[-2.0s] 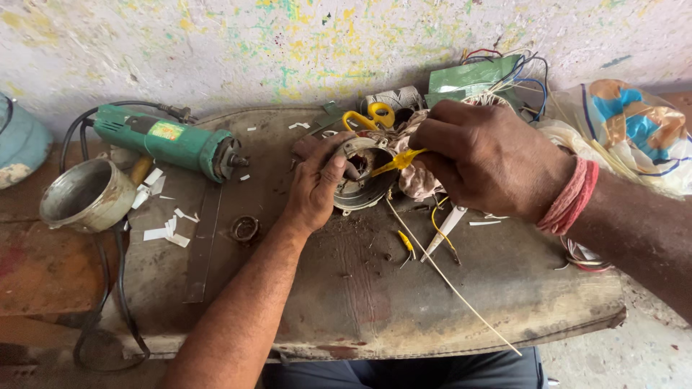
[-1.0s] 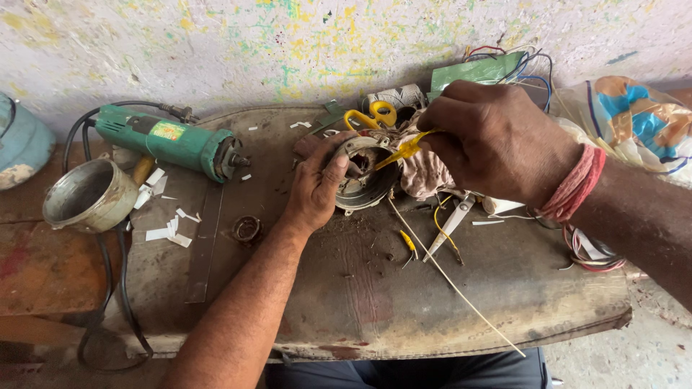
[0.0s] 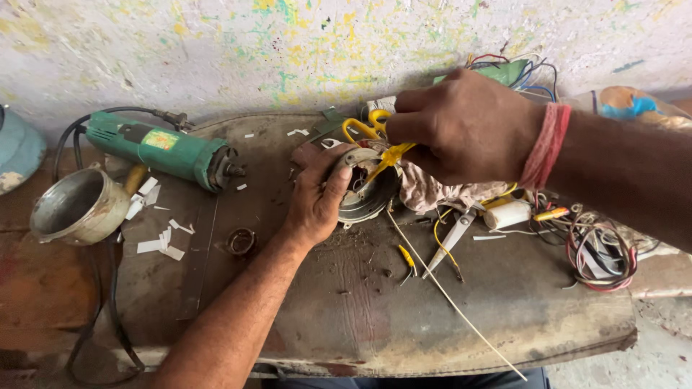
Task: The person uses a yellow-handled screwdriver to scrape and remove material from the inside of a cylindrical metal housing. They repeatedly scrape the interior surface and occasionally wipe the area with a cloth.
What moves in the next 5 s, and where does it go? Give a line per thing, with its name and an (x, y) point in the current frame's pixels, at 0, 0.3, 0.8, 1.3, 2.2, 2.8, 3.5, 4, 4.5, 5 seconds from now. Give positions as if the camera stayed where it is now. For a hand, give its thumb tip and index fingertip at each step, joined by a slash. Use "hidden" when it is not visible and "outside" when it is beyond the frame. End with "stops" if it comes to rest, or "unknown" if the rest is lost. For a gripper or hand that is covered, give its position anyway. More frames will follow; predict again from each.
yellow-handled screwdriver: (390, 158) (396, 164) (419, 160) (407, 161) (389, 165) (409, 162) (395, 165) (414, 161) (395, 168) (384, 185)
right hand: (406, 155)/(406, 141) (409, 165)/(410, 151) (444, 159)/(441, 150) (435, 158)/(421, 151) (406, 165)/(402, 152) (424, 163)/(424, 152) (418, 164)/(408, 152) (429, 154)/(430, 152) (418, 161)/(423, 157) (414, 179)/(387, 167)

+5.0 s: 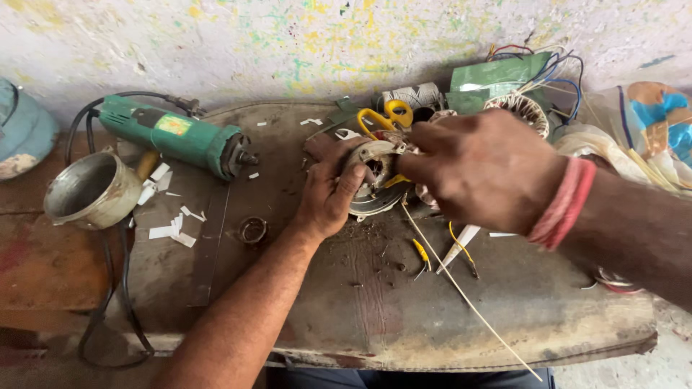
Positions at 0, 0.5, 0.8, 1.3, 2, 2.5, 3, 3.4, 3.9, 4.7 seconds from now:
yellow-handled screwdriver: (400, 178) (426, 171) (449, 162) (426, 164) (390, 175) (403, 174) (418, 173) (406, 176) (406, 171) (395, 182)
left hand: (360, 165)/(369, 140) (362, 166)/(373, 143) (360, 167)/(371, 152) stops
right hand: (431, 173)/(405, 160) (451, 166)/(466, 171) (480, 161)/(474, 152) (447, 152)/(457, 156) (421, 184)/(400, 145) (414, 193)/(406, 170) (462, 175)/(446, 167) (452, 195)/(434, 171) (436, 178)/(428, 154) (419, 196)/(394, 156)

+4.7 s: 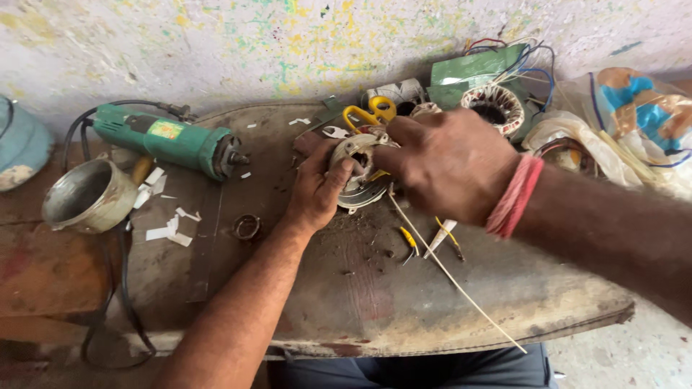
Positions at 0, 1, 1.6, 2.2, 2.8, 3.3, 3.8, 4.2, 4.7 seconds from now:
yellow-handled screwdriver: (381, 174) (587, 192) (409, 176) (373, 134) (360, 142) (350, 145) (351, 148) (355, 159) (494, 166)
left hand: (349, 161)/(355, 151) (340, 158)/(348, 138) (325, 150)/(352, 135) (330, 150)/(351, 135) (331, 148)/(350, 134) (339, 148)/(353, 151) (334, 150)/(354, 134) stops
right hand: (404, 186)/(378, 149) (625, 217)/(618, 204) (436, 181)/(445, 180) (386, 122)/(373, 111) (369, 126)/(367, 124) (356, 136)/(342, 127) (357, 134)/(341, 126) (369, 133)/(353, 134) (519, 180)/(523, 162)

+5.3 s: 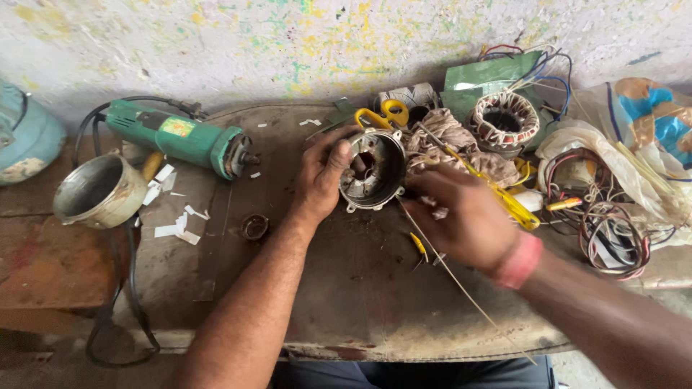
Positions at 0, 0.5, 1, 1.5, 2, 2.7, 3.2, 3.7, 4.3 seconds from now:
yellow-handled screwdriver: (492, 188) (492, 188) (492, 188) (492, 188) (492, 188) (492, 188) (479, 184) (491, 189) (464, 200)
left hand: (345, 145)/(361, 129) (347, 145)/(357, 131) (346, 145)/(357, 132) (349, 146)/(356, 134) (347, 149)/(353, 133) (357, 164)/(357, 131) (337, 152)/(347, 130) (345, 148)/(362, 138) (350, 151)/(361, 136)
right hand: (414, 208)/(413, 188) (376, 192)/(377, 183) (376, 191)/(381, 184) (363, 190)/(366, 183) (369, 197)/(357, 179) (453, 190)/(462, 186) (497, 222)/(503, 195) (509, 212)/(516, 188) (489, 223)/(488, 203)

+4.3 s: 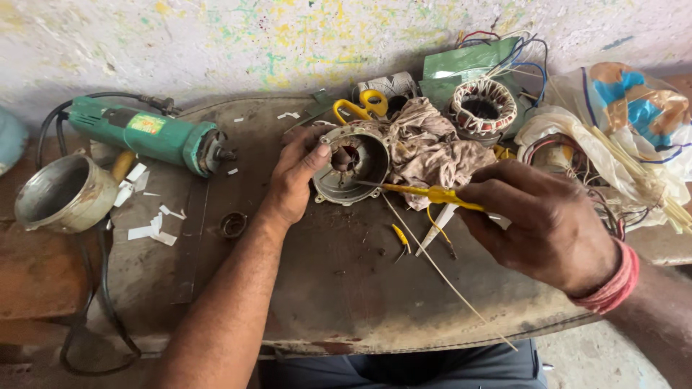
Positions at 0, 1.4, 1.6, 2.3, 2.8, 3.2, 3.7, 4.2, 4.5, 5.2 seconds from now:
yellow-handled screwdriver: (438, 194) (399, 141) (398, 139) (397, 128) (391, 138) (391, 134) (387, 117) (395, 148) (425, 149) (412, 138)
left hand: (325, 147)/(337, 130) (324, 146)/(344, 135) (323, 145)/(343, 134) (324, 145)/(343, 133) (321, 145)/(343, 132) (326, 148)/(344, 133) (324, 149)/(344, 133) (326, 153)/(347, 137) stops
right hand: (466, 216)/(463, 196) (419, 145)/(413, 133) (422, 142)/(411, 127) (413, 123)/(410, 107) (408, 132)/(404, 124) (412, 125)/(408, 116) (402, 110)/(396, 100) (412, 146)/(420, 132) (453, 155)/(446, 142) (434, 139)/(428, 130)

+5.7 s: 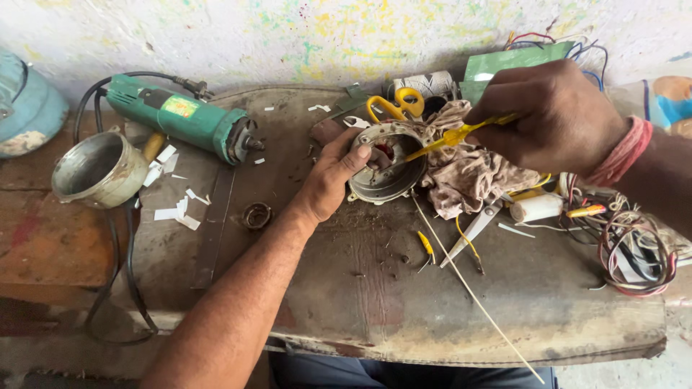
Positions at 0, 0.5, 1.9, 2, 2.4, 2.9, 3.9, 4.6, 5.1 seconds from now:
yellow-handled screwdriver: (453, 137) (457, 138) (457, 154) (457, 153) (465, 152) (470, 179) (497, 191) stops
left hand: (366, 147)/(385, 138) (367, 149)/(385, 139) (365, 151)/(384, 138) (365, 152)/(386, 140) (366, 148)/(385, 137) (360, 149)/(376, 134) (358, 147)/(355, 115) stops
right hand: (479, 138)/(473, 124) (479, 137)/(480, 120) (477, 161)/(476, 146) (477, 161)/(479, 143) (484, 155)/(485, 140) (492, 185)/(492, 173) (377, 196)/(378, 149) (385, 203)/(379, 161) (373, 172)/(380, 158)

